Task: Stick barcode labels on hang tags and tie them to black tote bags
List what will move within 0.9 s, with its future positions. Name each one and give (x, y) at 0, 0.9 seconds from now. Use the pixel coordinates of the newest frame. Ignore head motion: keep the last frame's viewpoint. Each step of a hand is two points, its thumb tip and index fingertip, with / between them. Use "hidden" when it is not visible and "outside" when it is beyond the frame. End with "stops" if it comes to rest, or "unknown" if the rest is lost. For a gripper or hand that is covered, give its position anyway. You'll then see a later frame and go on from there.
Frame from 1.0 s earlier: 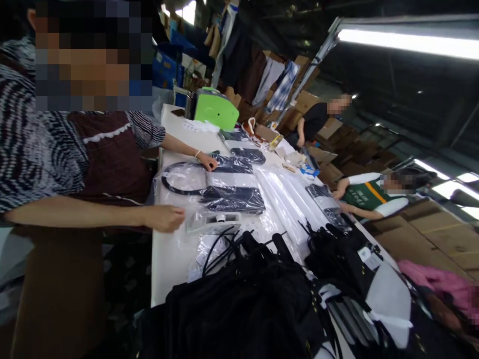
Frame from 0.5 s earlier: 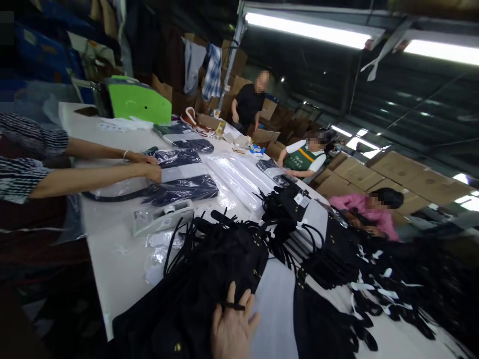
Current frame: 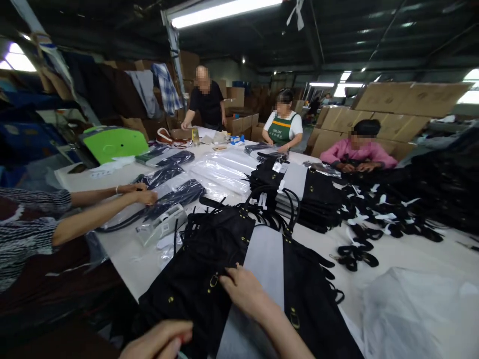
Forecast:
stack of black tote bags with white band: (247, 284) (224, 293)
left hand: (184, 332)/(194, 310) (169, 270)/(164, 276)
right hand: (228, 278)/(229, 271) outside

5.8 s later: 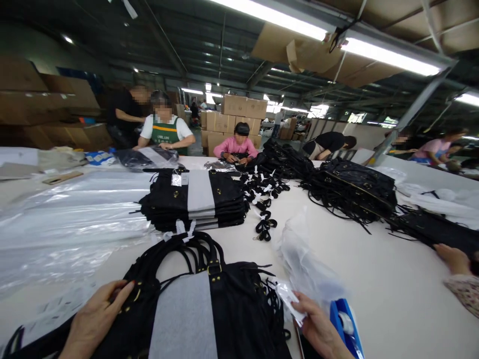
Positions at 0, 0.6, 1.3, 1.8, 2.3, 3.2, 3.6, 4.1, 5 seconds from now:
stack of black tote bags with white band: (183, 314) (168, 323) (168, 323) (168, 323) (166, 320) (142, 334) (138, 335) (134, 330) (118, 334)
white hang tag in clear sleeve: (290, 301) (199, 347) (170, 347) (149, 347) (154, 339) (163, 325) (161, 322) (162, 316) (144, 325)
left hand: (121, 293)/(129, 287) (188, 320)/(201, 324) (172, 305)/(174, 305) (149, 304)/(148, 310) (137, 284)/(124, 295) (134, 276)/(121, 287) (133, 287)/(121, 288) (120, 289)/(129, 286) (104, 296)/(111, 295)
right hand: (293, 304)/(284, 294) outside/(202, 338) unknown

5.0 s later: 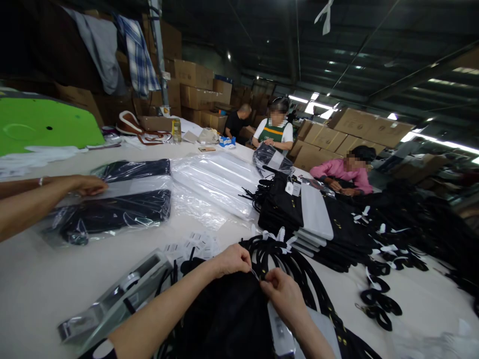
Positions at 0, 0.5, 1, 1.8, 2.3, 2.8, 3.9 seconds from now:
stack of black tote bags with white band: (258, 317) (256, 316) (262, 322) (266, 331) (275, 332) (275, 332) (265, 342)
white hang tag in clear sleeve: (281, 332) (277, 327) (266, 314) (280, 321) (266, 313) (259, 302) (232, 295)
left hand: (248, 270)/(252, 272) (245, 274)/(248, 273) (250, 274)/(247, 269) (250, 274)/(248, 268) (251, 296)/(244, 290) (259, 356)/(270, 335) (229, 345)/(234, 309)
right hand: (266, 284)/(265, 283) (256, 273)/(252, 276) (265, 275)/(264, 283) (268, 294)/(271, 293) (264, 304)/(261, 308) (256, 294)/(256, 302) (259, 328)/(257, 315)

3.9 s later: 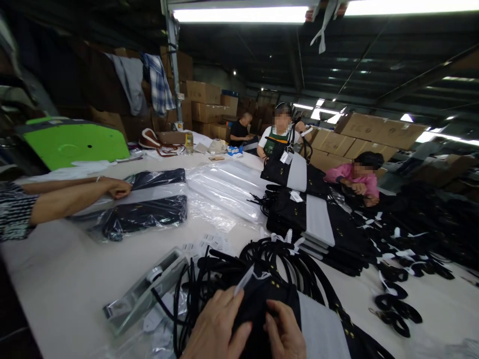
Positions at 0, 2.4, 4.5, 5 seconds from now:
stack of black tote bags with white band: (273, 319) (271, 300) stops
white hang tag in clear sleeve: (244, 282) (250, 257) stops
left hand: (242, 323)/(246, 295) (197, 240)/(193, 238) (212, 270)/(216, 270) (240, 252)/(242, 260)
right hand: (269, 312)/(266, 303) (206, 240)/(198, 249) unknown

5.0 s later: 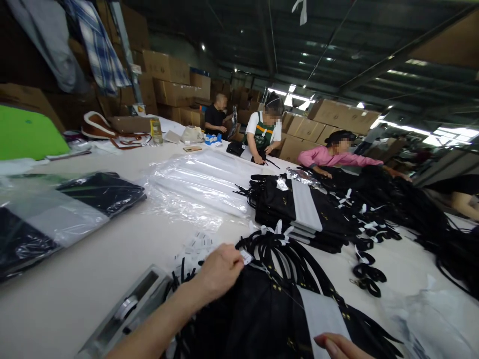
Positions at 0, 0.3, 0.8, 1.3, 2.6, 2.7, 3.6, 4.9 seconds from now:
stack of black tote bags with white band: (281, 314) (274, 317) (280, 313) (294, 326) outside stops
gray barcode hang tag: hidden hidden hidden (305, 349) (289, 349) (290, 347) (291, 348) (281, 339)
left hand: (236, 262)/(238, 271) (263, 279)/(268, 280) (267, 281)/(274, 271) (262, 278)/(263, 284) (275, 304)/(279, 308) (274, 305)/(279, 308) (275, 302)/(277, 309) (273, 300)/(279, 308)

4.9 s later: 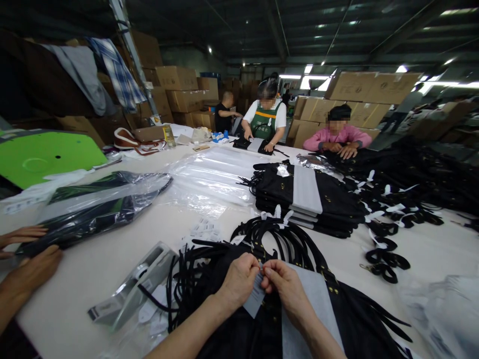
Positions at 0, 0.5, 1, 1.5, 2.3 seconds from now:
gray barcode hang tag: (254, 297) (255, 297) (256, 298) (254, 298) (255, 287)
right hand: (263, 267)/(264, 271) (263, 266)/(265, 272) (262, 266)/(263, 271) (261, 267)/(260, 271) (254, 302)/(254, 280)

